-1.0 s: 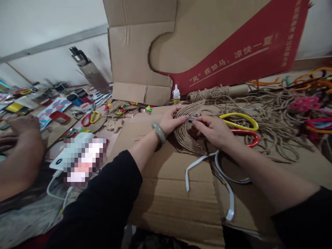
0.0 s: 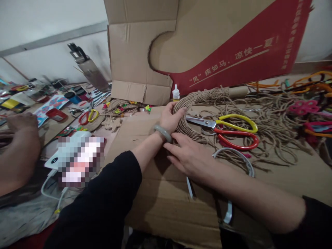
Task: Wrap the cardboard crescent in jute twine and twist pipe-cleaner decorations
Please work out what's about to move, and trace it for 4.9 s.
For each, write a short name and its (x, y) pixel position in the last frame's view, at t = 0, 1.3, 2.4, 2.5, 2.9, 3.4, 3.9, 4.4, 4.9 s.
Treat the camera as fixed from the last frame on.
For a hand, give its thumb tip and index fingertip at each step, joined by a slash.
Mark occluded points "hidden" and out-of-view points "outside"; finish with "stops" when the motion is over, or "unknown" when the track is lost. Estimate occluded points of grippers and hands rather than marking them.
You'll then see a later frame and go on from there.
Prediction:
twine-covered cardboard crescent: (182, 119) (181, 125) (182, 109) (181, 109) (178, 107) (177, 106) (177, 105) (178, 104) (180, 103)
left hand: (186, 107)/(181, 104) (187, 112)/(184, 109) (187, 111)/(185, 111) (187, 113)/(185, 112) (187, 114)/(186, 114) (186, 113)/(185, 114) (188, 115)/(187, 117) (190, 120)/(190, 119) unknown
right hand: (169, 155)/(164, 148) (189, 130)/(187, 123) (193, 123)/(188, 118) (193, 123)/(188, 118) (193, 122)/(186, 120) (194, 120)/(193, 128) (194, 121)/(194, 129) (194, 121)/(190, 125) (192, 124)/(189, 126)

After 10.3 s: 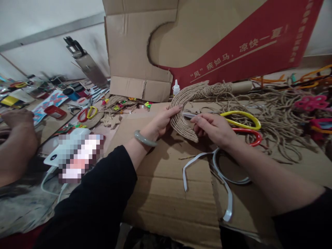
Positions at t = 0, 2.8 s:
twine-covered cardboard crescent: (177, 114) (182, 123)
left hand: (184, 106)/(184, 109) (193, 115)/(187, 117)
right hand: (193, 118)/(193, 124) (208, 110)/(204, 121)

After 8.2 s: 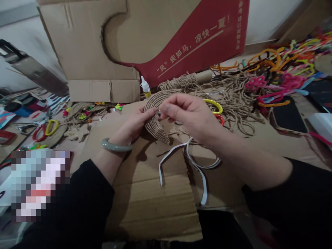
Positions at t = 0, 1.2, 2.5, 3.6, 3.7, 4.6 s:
twine-covered cardboard crescent: (151, 118) (151, 124) stops
right hand: (159, 106)/(160, 113) (162, 109)/(166, 114) (163, 106)/(169, 111) (166, 102)/(170, 110) (167, 99)/(171, 110) (173, 93)/(176, 107)

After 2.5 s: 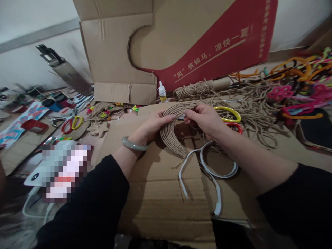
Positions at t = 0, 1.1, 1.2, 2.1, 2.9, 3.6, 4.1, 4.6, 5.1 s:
twine-covered cardboard crescent: (167, 126) (168, 129) (168, 129) (167, 128) (167, 125) (163, 116) (162, 112) (162, 111) (160, 109)
large scissors with red and yellow handles: (225, 120) (225, 120) (225, 120) (225, 120) (225, 120) (225, 120) (225, 120) (205, 121) (204, 108)
left hand: (177, 117)/(177, 115) (176, 117)/(174, 117) (176, 116)/(174, 117) (175, 116)/(173, 116) (173, 112)/(170, 115) (157, 100)/(157, 103) (163, 106)/(163, 105) stops
right hand: (181, 111)/(186, 115) (184, 107)/(187, 115) (185, 104)/(188, 114) (191, 98)/(193, 112) (195, 97)/(193, 102) (184, 111)/(184, 113) (186, 110)/(184, 110) (209, 113)/(208, 112) (212, 114)/(207, 104)

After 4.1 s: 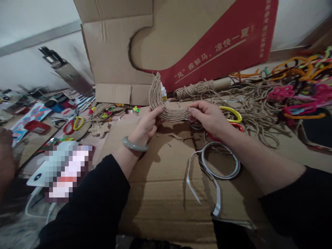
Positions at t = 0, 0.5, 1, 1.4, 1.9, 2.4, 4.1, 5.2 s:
twine-covered cardboard crescent: (163, 113) (163, 112) (161, 109) (161, 108) (160, 108) (163, 110) (159, 107) (160, 111)
large scissors with red and yellow handles: (227, 119) (206, 122) (205, 108) (215, 98) (214, 118) hidden (206, 124) hidden
left hand: (164, 106)/(164, 105) (163, 106)/(164, 105) (162, 105)/(162, 104) (163, 107)/(161, 107) (162, 107)/(159, 106) (165, 111)/(161, 108) (162, 106)/(154, 88) (162, 111)/(166, 109)
right hand: (186, 111)/(184, 110) (210, 114)/(209, 112) (212, 114)/(208, 104) (212, 110)/(209, 94) (210, 128)/(205, 113) unknown

